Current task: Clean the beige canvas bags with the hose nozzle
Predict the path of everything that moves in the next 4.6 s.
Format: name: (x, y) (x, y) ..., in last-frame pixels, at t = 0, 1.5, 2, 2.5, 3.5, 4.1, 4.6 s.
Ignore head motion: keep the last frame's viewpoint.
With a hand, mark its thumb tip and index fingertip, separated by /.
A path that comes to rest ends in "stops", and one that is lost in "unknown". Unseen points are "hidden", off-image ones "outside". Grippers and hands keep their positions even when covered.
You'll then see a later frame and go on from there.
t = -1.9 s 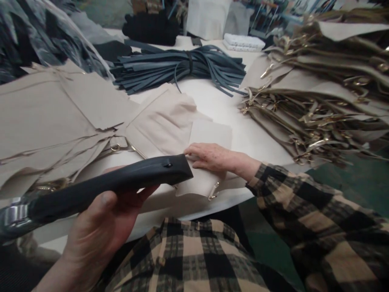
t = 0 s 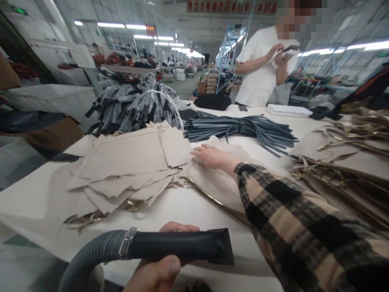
black hose nozzle: (179, 246) hidden (144, 239) (183, 241) (281, 247) (255, 219) (220, 219)
beige canvas bag: (222, 177) (273, 194) (215, 188) (220, 183) (228, 185) (232, 185) (229, 185)
right hand: (204, 158)/(191, 157) (216, 139)/(221, 144) (196, 152)/(190, 148) (239, 218)/(242, 197) (279, 230)/(273, 233) (285, 227)/(274, 224) (253, 221)/(248, 217)

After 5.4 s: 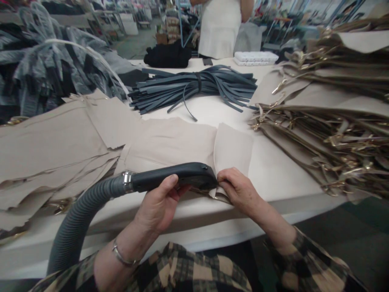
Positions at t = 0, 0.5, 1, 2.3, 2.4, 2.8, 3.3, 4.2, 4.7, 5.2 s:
black hose nozzle: (173, 176) (177, 179) (154, 179) (194, 134) (200, 133) (201, 129) (170, 131) (196, 179) (204, 186) (196, 172)
beige canvas bag: (185, 150) (184, 152) (186, 151) (200, 167) (204, 171) (204, 172) (193, 163) (172, 149) (171, 151) (176, 144)
left hand: (177, 174)/(176, 171) (176, 176)/(178, 172) (151, 175)/(155, 172) (195, 129)/(192, 131) (202, 129)/(199, 130) (200, 123)/(199, 125) (161, 121)/(169, 121) (204, 181)/(201, 171) (222, 193)/(212, 176) (206, 175)/(200, 163)
right hand: (220, 182)/(218, 187) (209, 149)/(218, 159) (231, 153)/(226, 148) (229, 156)/(223, 139) (230, 156)/(223, 139) (231, 158)/(222, 137) unknown

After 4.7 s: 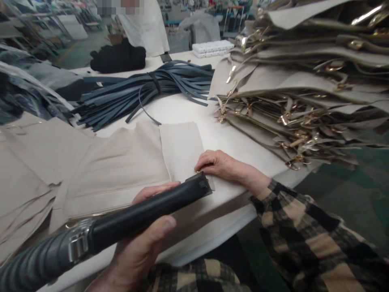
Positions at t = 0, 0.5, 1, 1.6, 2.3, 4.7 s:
black hose nozzle: (152, 210) (137, 198) (172, 182) (155, 183) (130, 222) outside
beige canvas bag: (134, 166) (141, 158) (144, 154) (145, 153) (131, 168) (157, 118)
left hand: (172, 213)/(166, 192) (149, 197)/(146, 182) (186, 185)/(181, 176) (170, 179)/(170, 175) (142, 221)/(141, 200) unknown
right hand: (200, 171)/(196, 174) (200, 195)/(196, 177) (209, 193)/(201, 153) (207, 194)/(196, 162) (202, 170)/(205, 179) (149, 188)/(127, 185)

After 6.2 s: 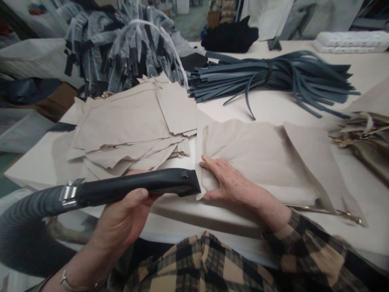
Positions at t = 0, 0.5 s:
black hose nozzle: (140, 185) (132, 173)
left hand: (149, 186)/(147, 174) (134, 173)/(132, 164)
right hand: (204, 197)/(199, 157) (204, 207)/(198, 174)

